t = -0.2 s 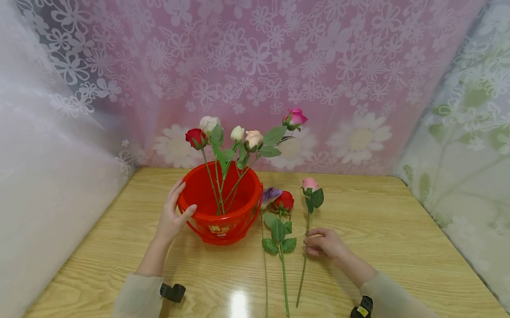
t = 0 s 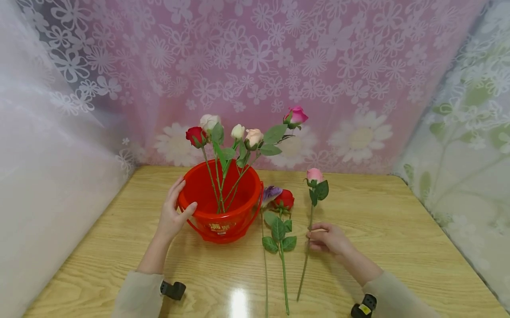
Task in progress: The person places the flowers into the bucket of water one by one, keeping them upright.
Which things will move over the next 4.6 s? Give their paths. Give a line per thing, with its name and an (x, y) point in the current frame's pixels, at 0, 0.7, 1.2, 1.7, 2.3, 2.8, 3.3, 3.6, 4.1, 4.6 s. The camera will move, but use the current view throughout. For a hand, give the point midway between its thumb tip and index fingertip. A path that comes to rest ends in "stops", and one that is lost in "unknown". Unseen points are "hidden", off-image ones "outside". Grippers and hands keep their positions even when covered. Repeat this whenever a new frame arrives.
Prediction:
light pink rose: (315, 176) (324, 153) (323, 135) (309, 117) (291, 91) (302, 77) (289, 79) (260, 95) (240, 111) (232, 128)
right hand: (313, 230) (317, 213) (312, 201) (300, 189) (280, 167) (275, 149) (262, 156) (251, 170) (243, 182) (240, 184)

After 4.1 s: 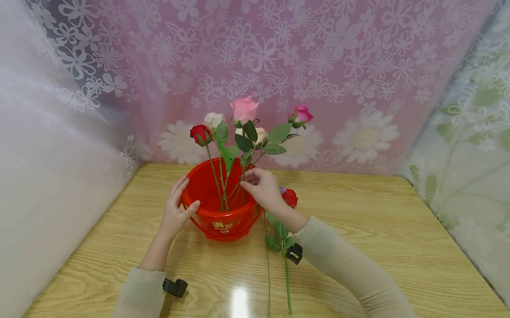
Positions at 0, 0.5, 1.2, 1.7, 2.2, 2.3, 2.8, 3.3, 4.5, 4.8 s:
light pink rose: (245, 110) (236, 126) (227, 124) stops
large open red rose: (289, 198) (289, 198) (289, 198) (289, 198) (289, 198) (289, 198) (289, 198) (289, 198) (292, 196) (298, 192)
right hand: (247, 181) (244, 183) (267, 186) (292, 205) (298, 227) (299, 231) (295, 251) (292, 254) (293, 251) (297, 247)

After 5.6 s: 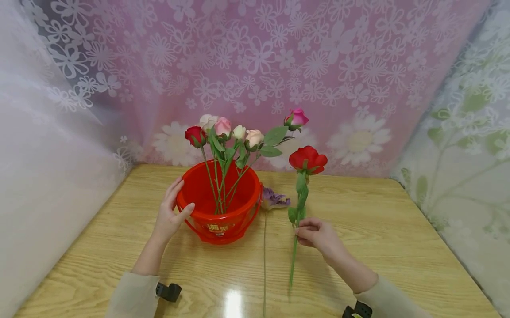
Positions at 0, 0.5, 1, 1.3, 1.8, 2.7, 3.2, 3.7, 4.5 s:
large open red rose: (308, 160) (312, 130) (320, 104) (335, 84) (343, 76) (290, 91) (252, 109) (241, 113) (230, 137)
right hand: (301, 227) (299, 205) (299, 185) (300, 166) (293, 145) (255, 165) (245, 180) (243, 185) (248, 184)

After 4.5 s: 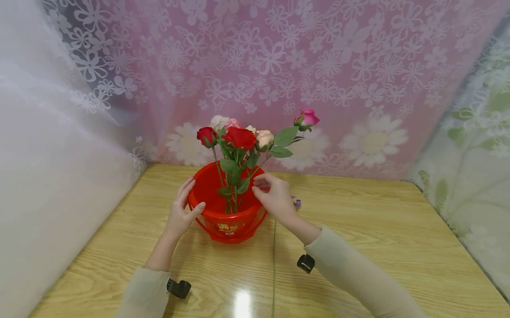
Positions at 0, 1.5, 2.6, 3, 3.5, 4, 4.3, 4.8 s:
purple iris: (296, 202) (296, 202) (296, 202) (296, 202) (296, 202) (289, 194) (301, 187) (322, 168)
right hand: (258, 185) (286, 221) (282, 237) (277, 240) (278, 241) (281, 236) (288, 230) (304, 212)

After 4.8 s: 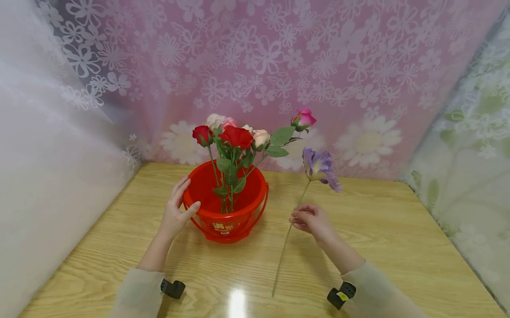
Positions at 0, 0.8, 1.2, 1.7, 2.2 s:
purple iris: (320, 169) (349, 91) (326, 80) (278, 93) hidden
right hand: (299, 211) (303, 141) (282, 129) (251, 149) unknown

